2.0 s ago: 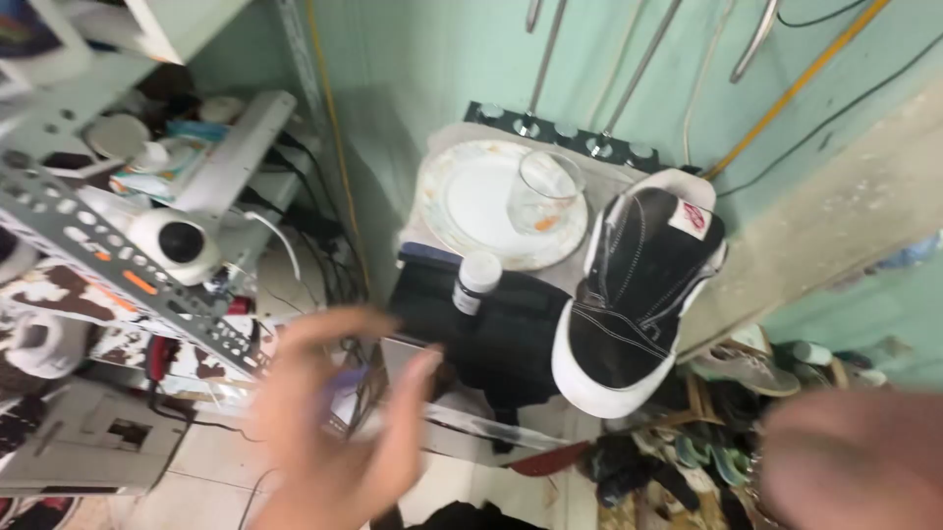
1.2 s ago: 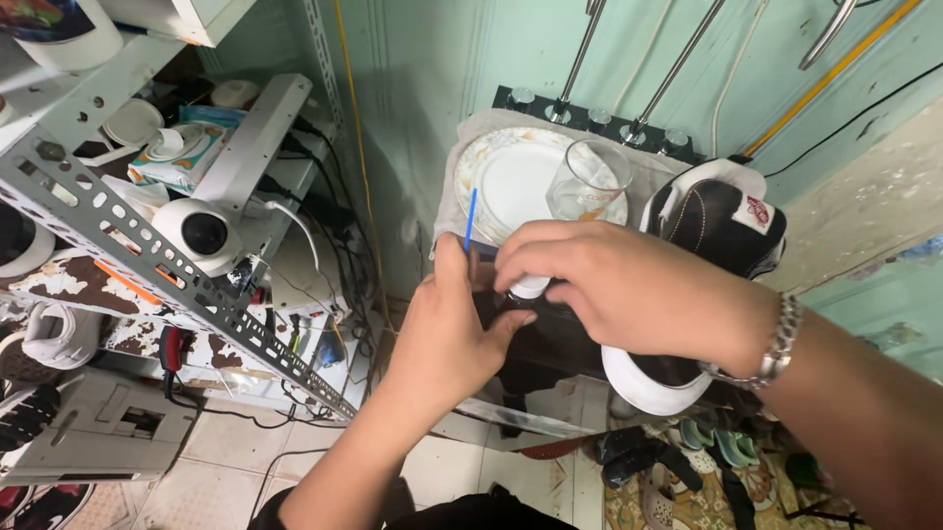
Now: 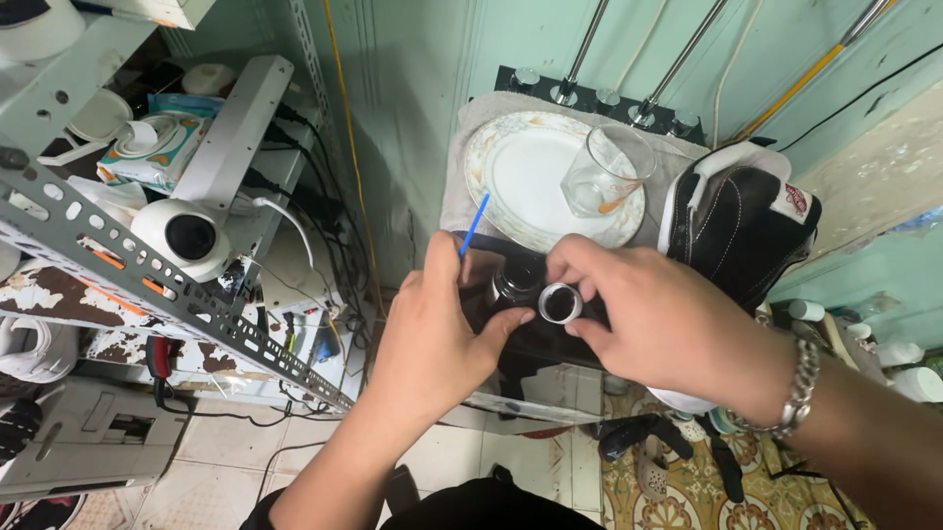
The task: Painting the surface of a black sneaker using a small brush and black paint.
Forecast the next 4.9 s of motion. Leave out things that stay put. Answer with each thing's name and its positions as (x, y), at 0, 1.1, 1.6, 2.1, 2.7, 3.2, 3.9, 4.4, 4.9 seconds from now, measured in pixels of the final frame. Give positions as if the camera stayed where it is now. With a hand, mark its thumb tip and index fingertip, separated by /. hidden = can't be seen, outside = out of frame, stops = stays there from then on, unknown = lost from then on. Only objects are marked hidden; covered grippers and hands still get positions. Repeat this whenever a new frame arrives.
blue-handled paintbrush: (467, 240) (940, 504) (792, 367) (644, 336) (677, 336) (696, 356) outside outside (918, 360)
small jar of black paint: (514, 287) (521, 304) (521, 304) (513, 309) (513, 315) (512, 318) (489, 314) stops
black sneaker with white sole: (729, 265) (729, 265) (729, 265) (729, 265) (729, 265) (729, 265) (729, 265) (763, 297) (781, 290)
left hand: (525, 314)/(474, 260) (630, 493)/(634, 467) (528, 332)/(471, 270) (523, 337)/(474, 274) (522, 344)/(470, 280) (520, 349)/(477, 281) (657, 456)/(662, 399) (716, 445)/(757, 411) (750, 334)/(730, 231)
right hand: (568, 330)/(550, 271) outside (785, 365)/(820, 362) (609, 325)/(625, 305) (637, 321)/(662, 307) (677, 350)/(707, 338) (942, 370)/outside outside (914, 330)/(939, 354)

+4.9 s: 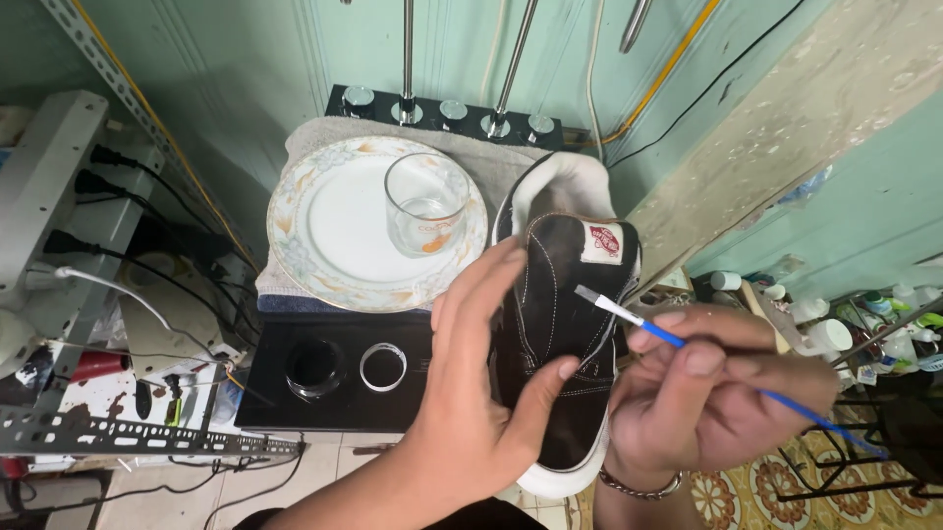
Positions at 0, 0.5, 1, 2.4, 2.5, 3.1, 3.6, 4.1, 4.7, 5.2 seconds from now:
blue-handled paintbrush: (725, 370) (712, 371) (710, 378) (695, 390) (694, 387) (707, 395) (768, 480) (521, 476) (415, 351) (497, 433)
black sneaker with white sole: (567, 321) (559, 310) (558, 308) (563, 309) (564, 310) (568, 321) (544, 319) stops
left hand: (562, 364)/(510, 259) (545, 356)/(506, 263) (546, 354)/(509, 265) (549, 357)/(512, 267) (549, 357)/(512, 267) (549, 362)/(517, 277) (487, 488)/(453, 488) (343, 393)/(234, 356) (344, 396)/(244, 352) (347, 400)/(256, 361)
right hand: (715, 339)/(747, 357) (689, 335)/(729, 351) (676, 334)/(703, 351) (675, 355)/(718, 375) (671, 349)/(711, 370) (676, 351)/(717, 370) (754, 444)/(749, 454) (453, 443)/(511, 422) (362, 354)/(387, 315) (434, 410)/(485, 399)

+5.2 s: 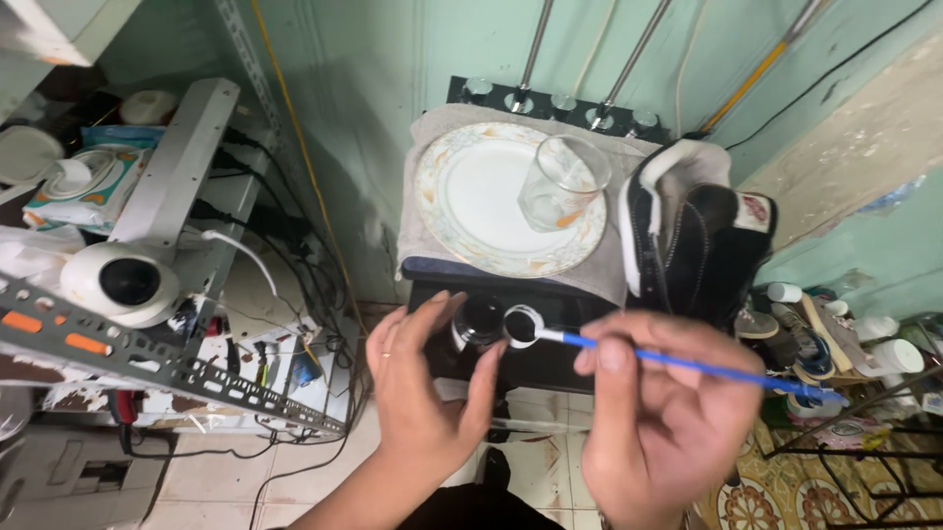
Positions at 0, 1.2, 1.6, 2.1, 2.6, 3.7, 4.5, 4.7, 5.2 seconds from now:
blue-handled paintbrush: (681, 362) (928, 358) (861, 424) (883, 393) (853, 381) (844, 386) stops
small jar of black paint: (476, 322) (453, 337) stops
black sneaker with white sole: (695, 272) (719, 291) stops
left hand: (492, 348)/(439, 300) (713, 319)/(685, 202) (711, 314)/(707, 225) (716, 322)/(705, 227) stops
right hand: (612, 345)/(669, 333) (924, 322)/outside (823, 394)/(890, 425) (857, 359)/(912, 396) (822, 344)/(880, 376) (811, 353)/(874, 380) (813, 348)/(868, 377) (799, 353)/(857, 377) (803, 352)/(860, 378)

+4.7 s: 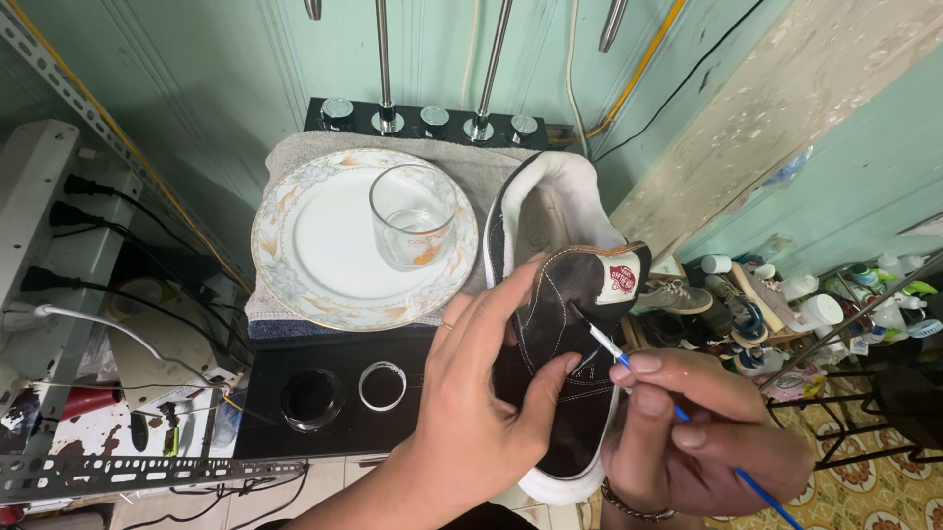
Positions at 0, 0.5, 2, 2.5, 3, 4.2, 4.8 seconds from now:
blue-handled paintbrush: (685, 418) (683, 423) (735, 524) (436, 416) (381, 359) outside (772, 402)
small jar of black paint: (312, 399) (312, 399) (312, 399) (336, 386) (331, 393) (307, 408) (307, 408)
black sneaker with white sole: (566, 328) (564, 328) (518, 343) (518, 343) (518, 343) (518, 343) (559, 355)
left hand: (563, 361)/(534, 264) (563, 359)/(533, 262) outside/(491, 516) (340, 445)/(240, 411) (313, 442)/(227, 406) (321, 444)/(212, 413) (559, 375)/(495, 265)
right hand: (649, 387)/(702, 412) (649, 388)/(702, 415) (748, 516)/(764, 485) (373, 399)/(406, 369) (329, 374)/(337, 335) (473, 504)/(523, 511) (746, 370)/(789, 397)

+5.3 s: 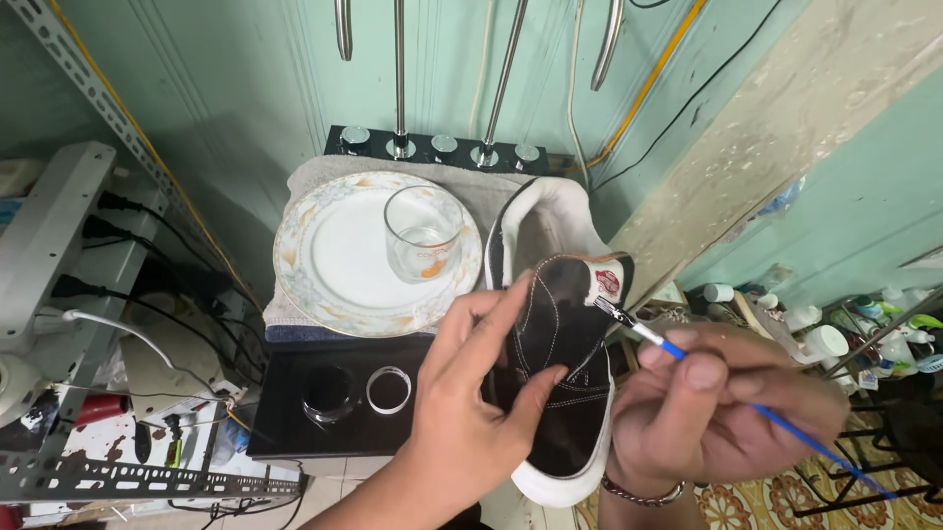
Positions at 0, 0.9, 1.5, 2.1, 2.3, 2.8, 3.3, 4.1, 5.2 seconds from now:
blue-handled paintbrush: (744, 400) (684, 402) (686, 410) (682, 410) (675, 404) (678, 407) (680, 413) stops
left hand: (553, 375)/(525, 278) (552, 379)/(528, 300) stops
right hand: (718, 349)/(745, 378) (671, 367)/(723, 393) (660, 369)/(706, 398) (660, 370)/(707, 395) (653, 366)/(706, 390) (658, 370)/(702, 404) (660, 377)/(698, 409) stops

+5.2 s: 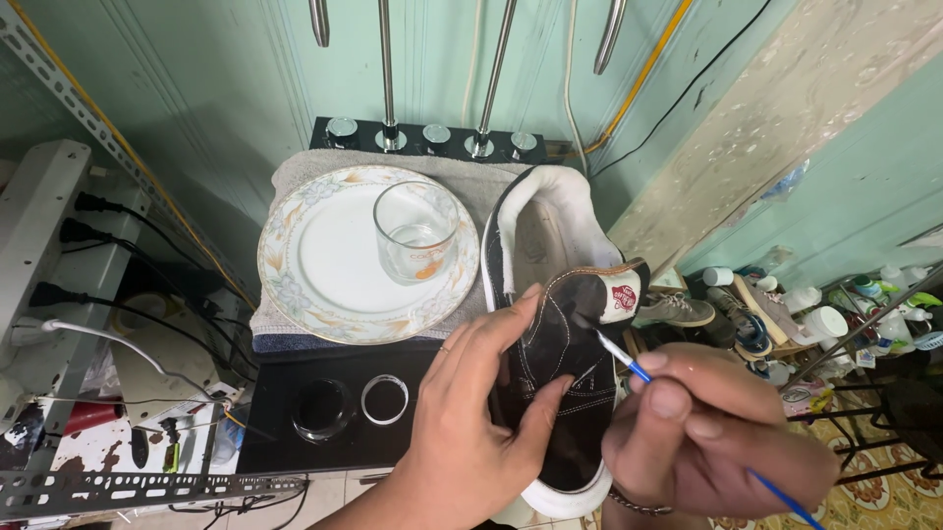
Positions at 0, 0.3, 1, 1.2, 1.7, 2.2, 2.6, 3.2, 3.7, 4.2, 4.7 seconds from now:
blue-handled paintbrush: (700, 425) (712, 432) (768, 454) (854, 495) outside (407, 391) (482, 399) (548, 514) (813, 512) (749, 520) (740, 511)
black sneaker with white sole: (560, 342) (562, 344) (562, 350) (568, 361) (535, 349) (535, 349) (535, 349) (535, 349) (564, 368) (571, 352) (576, 359)
left hand: (557, 388)/(529, 303) (558, 389)/(529, 299) (561, 389)/(515, 279) (563, 391)/(499, 287) (368, 483)/(259, 496) (348, 446)/(261, 402) (343, 443)/(271, 400) (352, 450)/(269, 404) (566, 440)/(506, 333) (575, 379)/(534, 285) (575, 385)/(564, 336)
right hand: (677, 388)/(722, 423) (680, 379)/(734, 411) (714, 386)/(767, 415) (837, 453)/(854, 481) outside/(587, 500) (359, 397)/(370, 372) (418, 388)/(446, 378) (485, 473)/(516, 472) (823, 496)/(815, 508) (699, 436)/(735, 477) (766, 511)/(768, 506)

